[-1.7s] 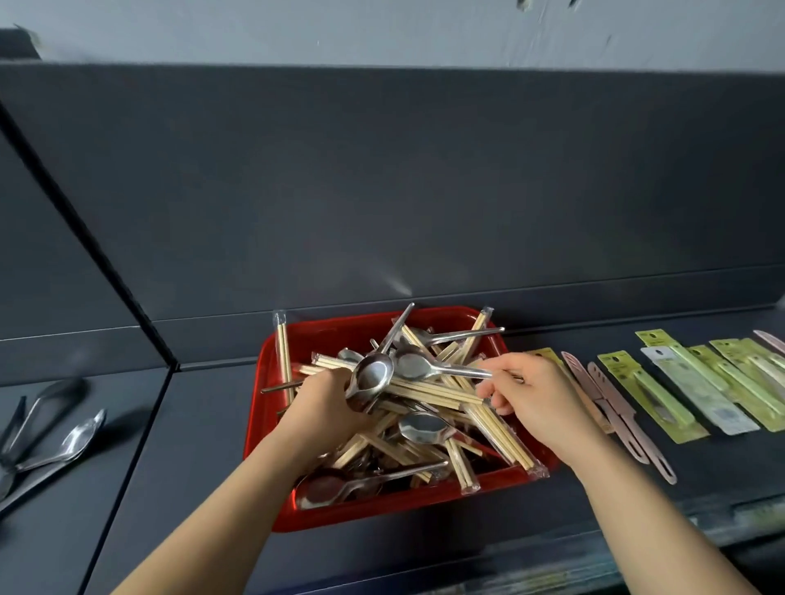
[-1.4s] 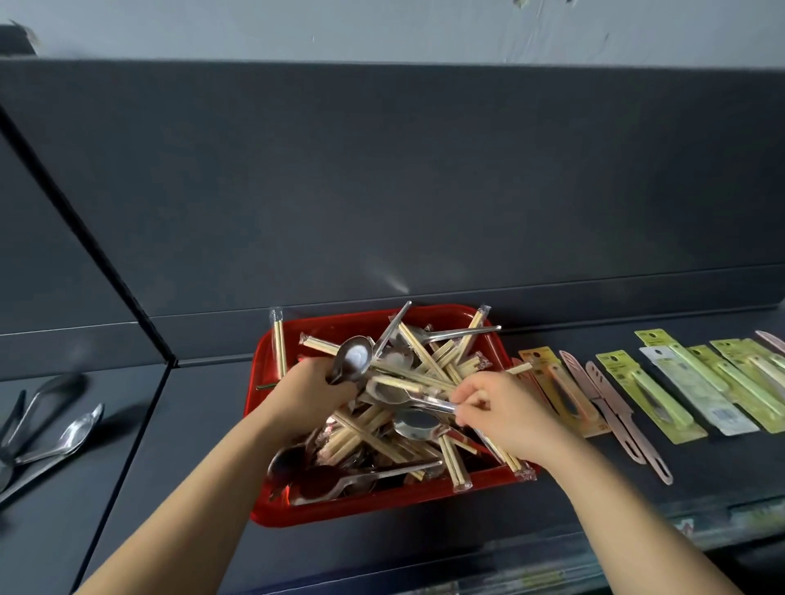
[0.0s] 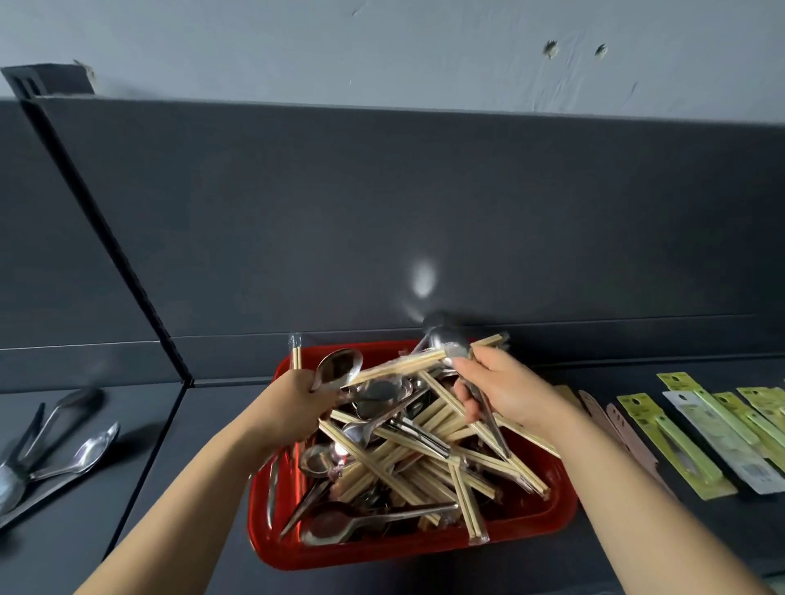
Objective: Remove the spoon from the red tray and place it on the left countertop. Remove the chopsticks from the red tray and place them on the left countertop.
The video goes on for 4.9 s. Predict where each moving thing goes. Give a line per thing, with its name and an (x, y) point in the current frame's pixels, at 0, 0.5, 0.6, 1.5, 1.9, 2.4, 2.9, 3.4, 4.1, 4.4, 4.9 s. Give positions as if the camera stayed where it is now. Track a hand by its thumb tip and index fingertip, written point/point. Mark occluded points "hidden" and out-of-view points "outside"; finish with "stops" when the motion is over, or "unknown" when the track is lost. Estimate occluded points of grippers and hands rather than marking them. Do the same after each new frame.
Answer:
bunch of metal spoons: (313, 399) (282, 432) (274, 410) (246, 425) (216, 404) (13, 456) (13, 451) (20, 465) (23, 439) stops
bunch of metal spoons: (466, 374) (485, 339) (493, 333) (383, 391) (355, 353) (144, 430) (94, 451) (96, 454) (85, 465) stops
bunch of wrapped wooden chopsticks: hidden hidden hidden hidden hidden hidden hidden hidden (338, 440) (373, 440) (398, 446)
bunch of wrapped wooden chopsticks: hidden hidden hidden hidden hidden hidden hidden hidden (379, 389) (423, 381) (461, 383)
left hand: (336, 386)/(327, 411) (308, 420)/(292, 443) (291, 399)/(284, 423) (243, 428)/(262, 434) (212, 393)/(231, 394) outside/(2, 461) outside outside (256, 402)/(268, 379) (345, 438)/(349, 419) (368, 438)/(372, 420)
right hand: (449, 360)/(451, 379) (468, 341)/(490, 365) (480, 339)/(503, 363) (379, 408)/(400, 405) (338, 373)/(362, 379) (107, 447)/(131, 453) (62, 451)/(72, 469) (68, 445)/(68, 456) (376, 391)/(383, 373) (435, 385)/(441, 358) (463, 379)/(457, 379)

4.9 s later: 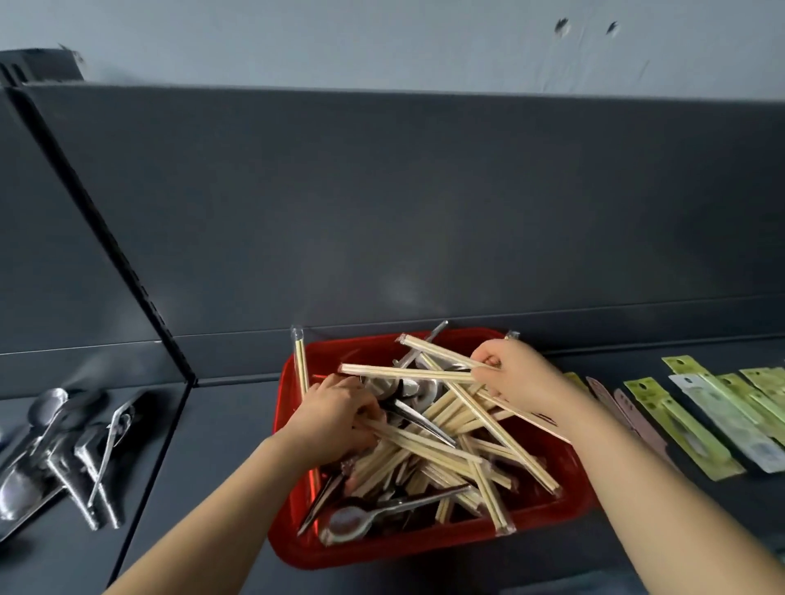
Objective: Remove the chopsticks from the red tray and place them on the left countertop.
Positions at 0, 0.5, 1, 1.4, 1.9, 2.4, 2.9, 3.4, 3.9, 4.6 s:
bunch of wrapped wooden chopsticks: (411, 439) (399, 434) (371, 347) (303, 366) (295, 370) (334, 316) (395, 377) (383, 363) (323, 307) outside
bunch of wrapped wooden chopsticks: (472, 374) (501, 402) (509, 416) (499, 413) (526, 406) (521, 394) (518, 408) (499, 351) (446, 265) outside
left hand: (380, 432)/(382, 414) (360, 422)/(367, 416) (368, 368)/(362, 385) (320, 393)/(294, 388) (291, 389)/(274, 380) (347, 324)/(344, 347) (410, 433)/(400, 418) (411, 374)/(403, 389) (349, 307)/(354, 339) outside
right hand: (474, 370)/(468, 370) (493, 423)/(500, 403) (495, 420)/(526, 431) (493, 436)/(508, 430) (517, 434)/(522, 436) (515, 407)/(514, 377) (507, 416)/(515, 383) (499, 374)/(498, 363) (444, 275)/(443, 251) outside

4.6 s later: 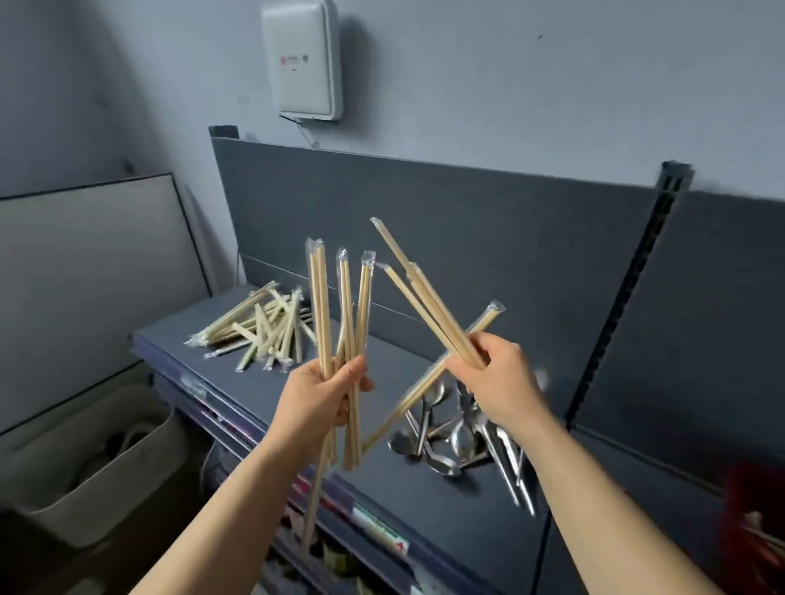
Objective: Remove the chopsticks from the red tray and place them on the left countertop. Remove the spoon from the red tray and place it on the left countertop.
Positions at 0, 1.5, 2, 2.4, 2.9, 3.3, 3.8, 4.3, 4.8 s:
bunch of wrapped wooden chopsticks: (337, 356) (262, 314) (262, 318) (267, 325) stops
bunch of wrapped wooden chopsticks: (451, 337) (298, 317) (295, 317) (300, 325) stops
left hand: (363, 355)/(366, 384) (260, 303)/(261, 293) (252, 313)/(250, 306) (262, 310)/(274, 302) (350, 388)/(364, 381) (562, 559)/(579, 551) outside outside outside
right hand: (450, 360)/(452, 362) (289, 322)/(307, 309) (288, 329)/(306, 324) (298, 323)/(320, 319) (455, 533)/(489, 542) outside outside outside outside

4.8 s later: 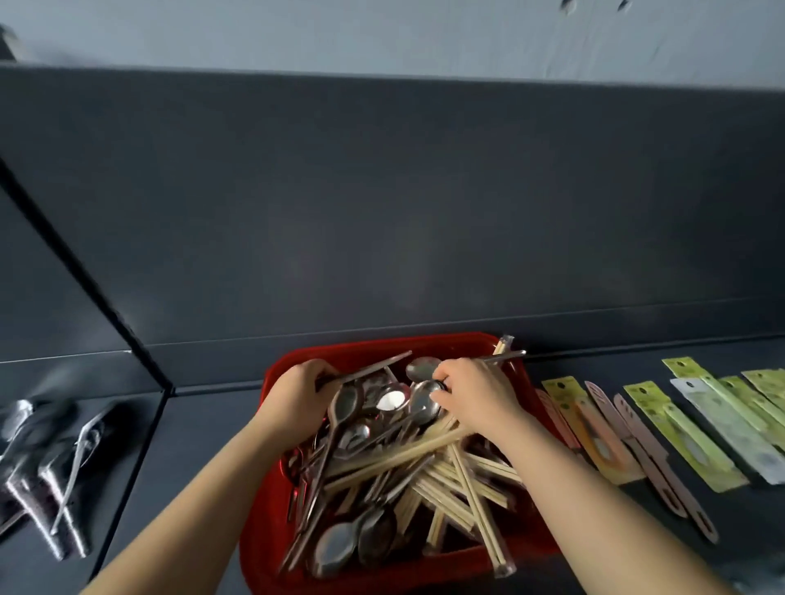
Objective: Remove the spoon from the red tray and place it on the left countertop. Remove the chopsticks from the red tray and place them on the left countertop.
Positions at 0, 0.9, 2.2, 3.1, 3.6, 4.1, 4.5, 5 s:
bunch of metal spoons: (341, 395) (354, 339) (4, 449) (22, 457) (37, 458) (36, 462) (35, 440) (35, 440)
bunch of metal spoons: (432, 386) (459, 333) (59, 479) (81, 507) (92, 504) (74, 485) (69, 476) (69, 476)
left hand: (337, 380)/(342, 379) (361, 329)/(360, 322) outside outside outside outside outside (316, 423)/(322, 395)
right hand: (431, 385)/(431, 372) (503, 293)/(499, 283) (111, 430)/(78, 423) (81, 465)/(78, 428) (94, 476)/(106, 486) (103, 456)/(112, 452) (124, 432)/(164, 405) (451, 416)/(456, 400)

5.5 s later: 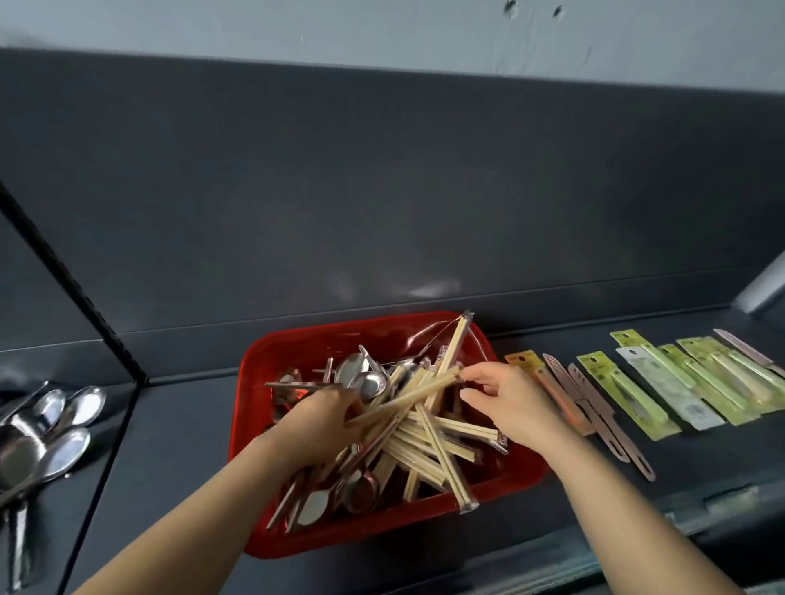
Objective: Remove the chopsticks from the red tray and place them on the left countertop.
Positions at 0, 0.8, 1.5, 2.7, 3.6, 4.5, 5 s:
bunch of wrapped wooden chopsticks: (392, 405) (366, 368) (365, 362) (372, 307) outside outside outside
bunch of wrapped wooden chopsticks: (460, 423) (468, 407) (446, 380) (496, 319) outside outside outside
left hand: (371, 418)/(359, 420) (380, 409)/(374, 392) (380, 388)/(372, 381) (396, 296)/(403, 315) outside outside outside
right hand: (460, 392)/(454, 373) (460, 404)/(450, 387) (451, 396)/(436, 350) (525, 327)/(527, 334) outside outside outside

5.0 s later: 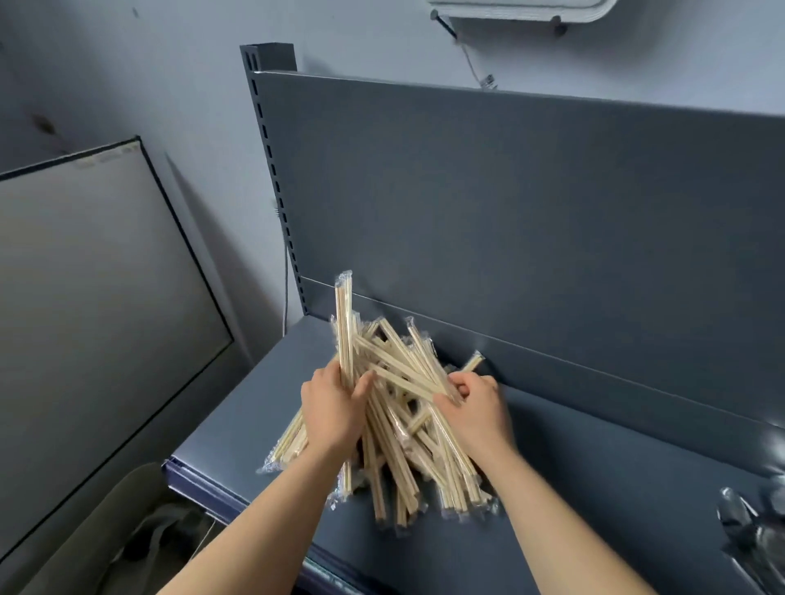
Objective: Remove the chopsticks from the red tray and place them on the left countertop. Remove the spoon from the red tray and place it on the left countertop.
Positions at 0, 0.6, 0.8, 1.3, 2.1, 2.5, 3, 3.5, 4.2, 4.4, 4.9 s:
bunch of wrapped wooden chopsticks: (356, 374) (379, 387) (382, 377) (382, 377) hidden hidden hidden hidden hidden hidden hidden
bunch of wrapped wooden chopsticks: (423, 386) (430, 398) (447, 411) (447, 411) hidden hidden hidden hidden hidden hidden hidden
left hand: (370, 367)/(350, 390) (366, 379)/(337, 353) (393, 367)/(386, 340) (745, 590)/(766, 583) outside outside outside outside outside outside outside
right hand: (437, 395)/(443, 381) (433, 401)/(469, 384) (512, 403)/(533, 394) outside unknown

